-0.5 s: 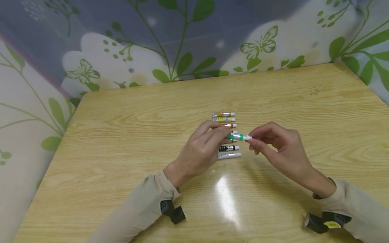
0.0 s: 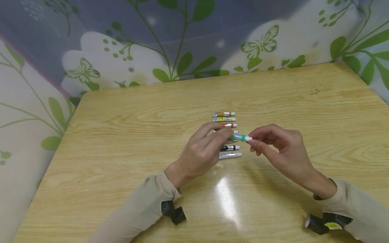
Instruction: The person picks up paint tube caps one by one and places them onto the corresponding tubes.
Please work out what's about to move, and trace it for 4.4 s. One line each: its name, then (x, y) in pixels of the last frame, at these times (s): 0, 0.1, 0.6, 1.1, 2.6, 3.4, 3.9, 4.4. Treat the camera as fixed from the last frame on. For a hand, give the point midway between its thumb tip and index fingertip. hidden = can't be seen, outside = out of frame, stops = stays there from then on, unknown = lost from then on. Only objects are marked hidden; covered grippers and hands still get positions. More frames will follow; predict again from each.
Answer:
light green paint tube: (237, 137) (237, 137) (238, 137) (239, 137) (241, 139) (243, 141) (242, 138) (245, 144)
small white tube cap: (249, 138) (249, 138) (250, 137) (251, 137) (251, 137) (253, 139) (253, 136) (256, 143)
left hand: (231, 135) (231, 136) (231, 136) (232, 137) (231, 138) (236, 140) (236, 139) (239, 143)
right hand: (248, 139) (249, 139) (250, 138) (250, 138) (249, 136) (250, 139) (250, 136) (253, 147)

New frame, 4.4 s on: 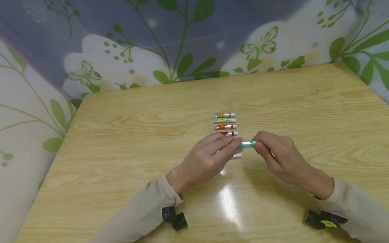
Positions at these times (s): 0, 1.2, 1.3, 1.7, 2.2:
light green paint tube: (245, 144) (235, 165) (234, 164) stops
small white tube cap: (255, 144) (242, 165) (242, 163) stops
left hand: (239, 144) (230, 163) (230, 162) stops

